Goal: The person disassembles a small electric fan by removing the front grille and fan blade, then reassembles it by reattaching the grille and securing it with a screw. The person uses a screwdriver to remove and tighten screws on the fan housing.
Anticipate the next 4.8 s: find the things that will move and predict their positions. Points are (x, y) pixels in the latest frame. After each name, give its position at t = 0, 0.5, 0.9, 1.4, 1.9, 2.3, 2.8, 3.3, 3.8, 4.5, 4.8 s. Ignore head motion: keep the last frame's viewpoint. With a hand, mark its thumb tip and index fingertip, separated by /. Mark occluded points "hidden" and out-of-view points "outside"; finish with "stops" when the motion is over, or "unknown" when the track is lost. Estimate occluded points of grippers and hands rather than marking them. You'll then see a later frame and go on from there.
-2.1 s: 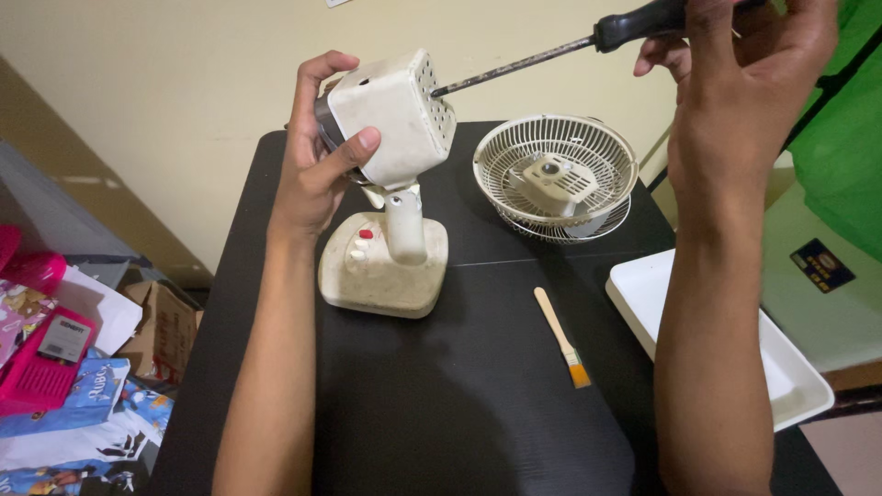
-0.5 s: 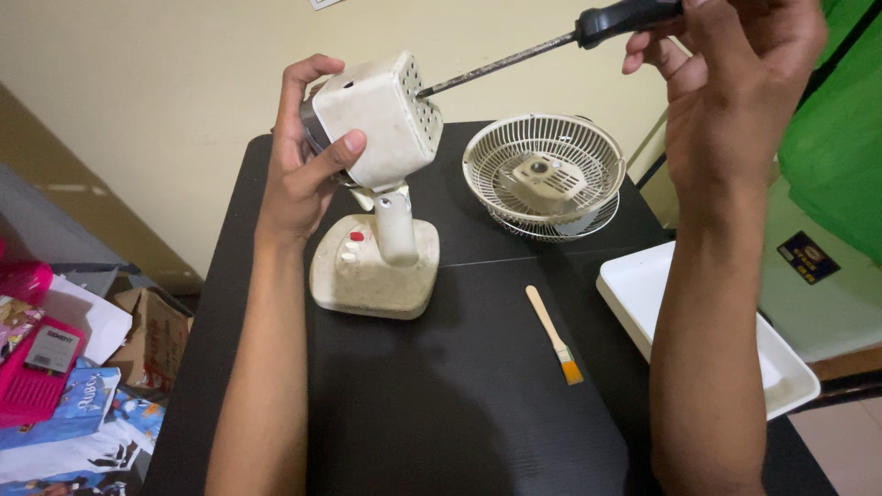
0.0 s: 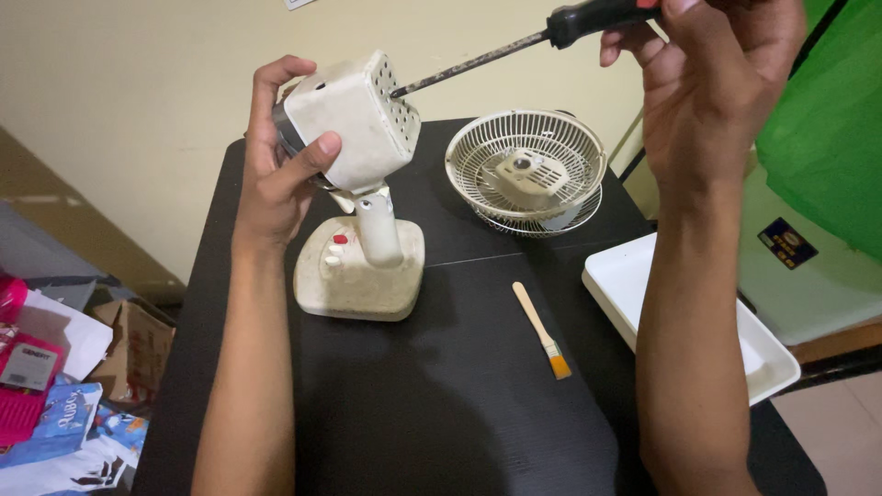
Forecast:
screwdriver with black and red handle: (562, 28) (556, 25) (555, 32) (553, 23) (555, 38) (553, 30) (551, 39) (551, 39) (555, 49) outside (704, 199)
cream fan body with motor and base: (369, 197) (367, 199) (369, 199) (367, 196) (367, 197) (366, 197) (365, 197) (366, 198) (367, 196) (380, 194) (390, 191)
left hand: (337, 142)/(303, 68) (335, 143)/(302, 65) (335, 145)/(301, 70) (332, 142)/(299, 68) (332, 143)/(302, 73) (331, 143)/(300, 72) (330, 143)/(299, 72) (332, 144)/(302, 71) (331, 146)/(301, 74) (315, 118)/(315, 67) (334, 103)/(325, 70)
right hand: (683, 5)/(680, 7) outside outside outside/(655, 15) outside outside/(643, 1) outside/(647, 19) outside/(641, 8) outside/(641, 43) outside/(851, 127) (657, 191)/(667, 123)

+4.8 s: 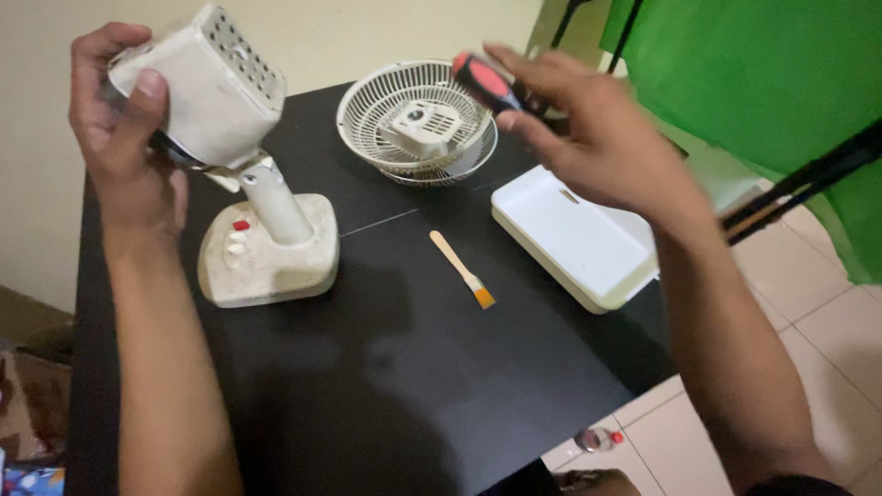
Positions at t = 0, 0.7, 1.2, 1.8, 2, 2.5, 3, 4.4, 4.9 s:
screwdriver with black and red handle: (531, 113) (540, 214) (534, 220) (527, 217) stops
cream fan body with motor and base: (256, 171) (241, 194) (235, 199) (236, 188) (232, 190) (252, 194) (253, 191) (281, 193) (270, 199)
left hand: (155, 83)/(141, 49) (203, 96)/(170, 57) (205, 122)/(90, 17) (192, 143)/(76, 16) (167, 150)/(19, 21) (119, 202)/(134, 203) (226, 231)/(235, 233) (244, 259)/(238, 285) (211, 231)/(226, 265)
right hand: (499, 116)/(489, 49) (512, 196)/(517, 167) (511, 188)/(527, 156) (381, 265)/(377, 219) (314, 279)/(330, 202) (286, 329)/(312, 211) (289, 329)/(306, 212) (313, 329)/(332, 215) (312, 335)/(317, 222)

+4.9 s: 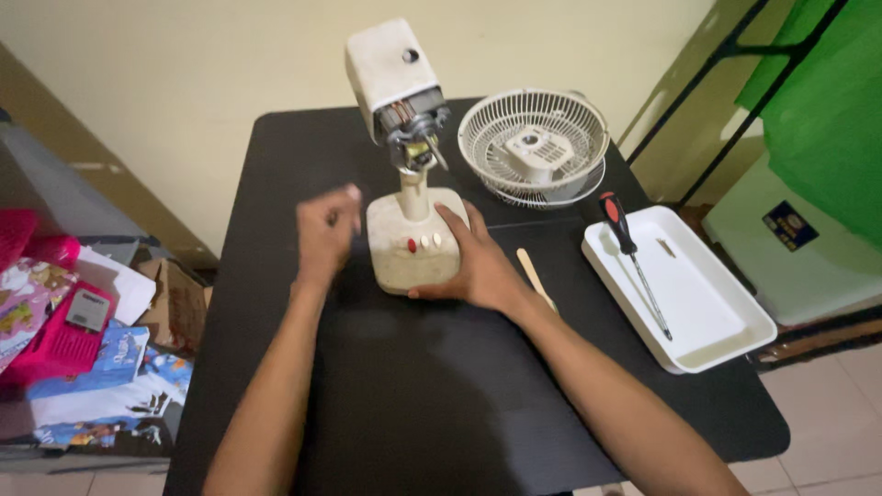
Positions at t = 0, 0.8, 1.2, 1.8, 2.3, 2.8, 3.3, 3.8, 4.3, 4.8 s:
cream fan body with motor and base: (412, 176) (394, 193) (394, 190) (393, 187) (393, 177) (382, 165) stops
left hand: (357, 191)/(356, 222) (319, 100)/(378, 80) (324, 115)/(353, 78) (354, 127)/(338, 80) (380, 145)/(312, 59) (364, 131)/(335, 69) (365, 132)/(338, 89) (368, 143)/(339, 72) (367, 152)/(341, 80) (372, 152)/(341, 72)
right hand: (415, 300)/(442, 205) (422, 317)/(422, 216) (421, 314)/(423, 213) (422, 312)/(419, 219) (436, 302)/(425, 230) (394, 185)/(449, 89) (380, 167)/(431, 105) (380, 164)/(431, 104) (377, 169)/(427, 104) (379, 172)/(426, 103)

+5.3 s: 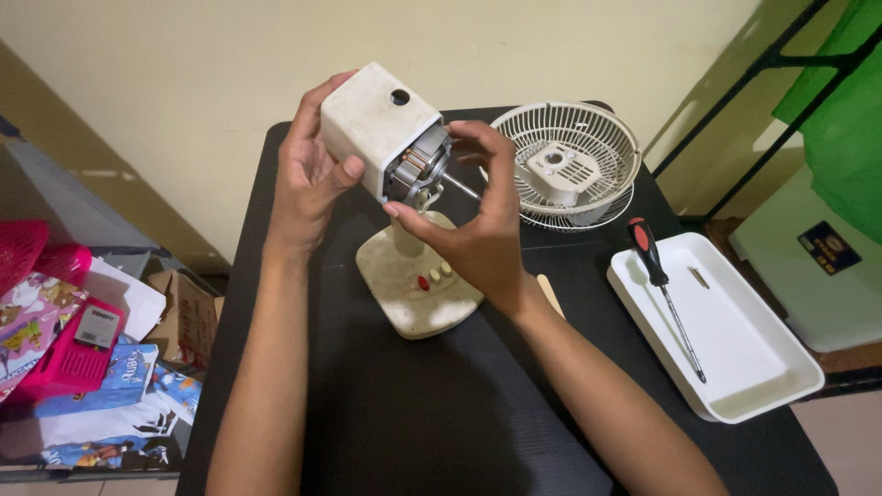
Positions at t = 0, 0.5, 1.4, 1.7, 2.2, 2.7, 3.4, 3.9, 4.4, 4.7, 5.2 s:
cream plastic rear fan grille: (562, 161) (562, 161) (562, 161) (566, 159) (617, 89) (665, 81) (648, 100) (689, 120) (603, 203) (522, 217) (496, 207)
left hand: (365, 169)/(350, 78) (376, 176)/(350, 90) (346, 154)/(327, 74) (343, 149)/(326, 74) (289, 118)/(298, 55) (468, 181)/(444, 136) (567, 194)/(570, 180) (526, 186)/(545, 179) (289, 55)/(303, 48) (334, 74)/(316, 44) (374, 81)/(378, 64)
right hand: (392, 213)/(457, 127) (397, 208)/(463, 130) (589, 124)/(641, 106) (619, 160)/(655, 130) (662, 125)/(661, 103) (601, 110)/(547, 136) (639, 112)/(607, 99) (662, 165)/(636, 80) (599, 213)/(594, 172) (506, 230)/(510, 192) (484, 238)/(489, 195)

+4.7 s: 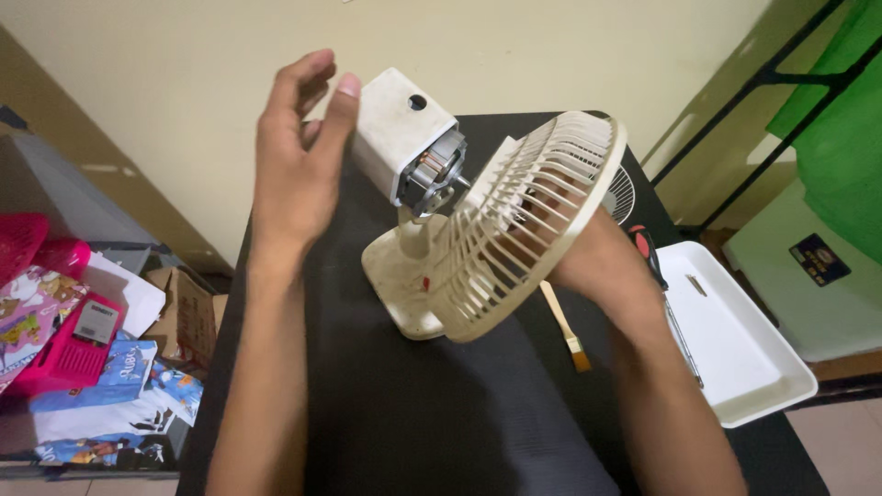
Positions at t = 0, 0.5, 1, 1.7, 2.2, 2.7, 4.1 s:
cream plastic rear fan grille: (524, 223) (504, 214) (519, 216) (506, 200) (504, 191) (511, 181) (526, 164)
left hand: (347, 82)/(327, 52) (385, 90)/(386, 73) (379, 95)/(388, 81) (374, 89)/(383, 82) (379, 98)/(389, 93) (380, 91)/(379, 84) (435, 182)/(388, 79)
right hand: (504, 235)/(509, 199) (483, 242)/(489, 201) (495, 237)/(500, 201) (472, 223)/(485, 179) (463, 234)/(474, 169) (463, 220)/(503, 147) (478, 208)/(530, 133)

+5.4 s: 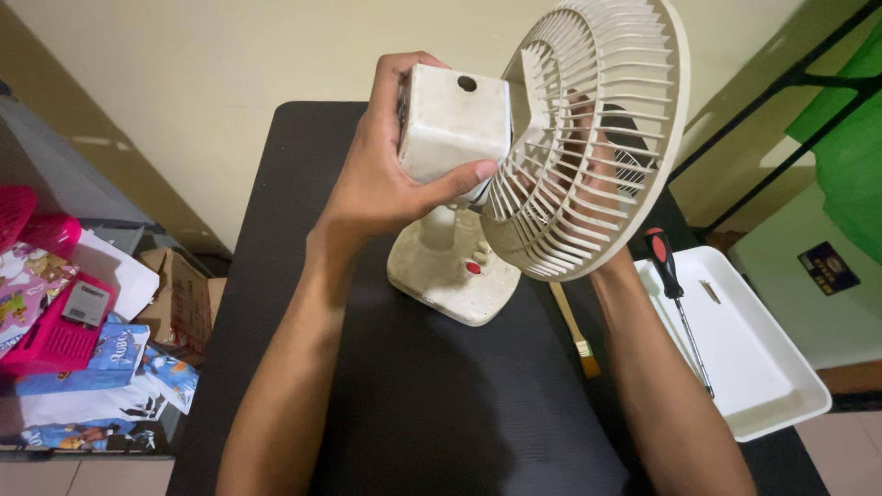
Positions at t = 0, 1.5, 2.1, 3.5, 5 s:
cream plastic rear fan grille: (582, 138) (546, 124) (555, 122) (579, 115) (571, 122)
left hand: (491, 174)/(441, 77) (458, 134)/(417, 44) (462, 150)/(412, 47) (469, 147)/(412, 53) (464, 155)/(416, 59)
right hand: (548, 149)/(551, 109) (498, 144)/(552, 82) (500, 181)/(556, 93) (508, 160)/(574, 84) (521, 167)/(562, 102)

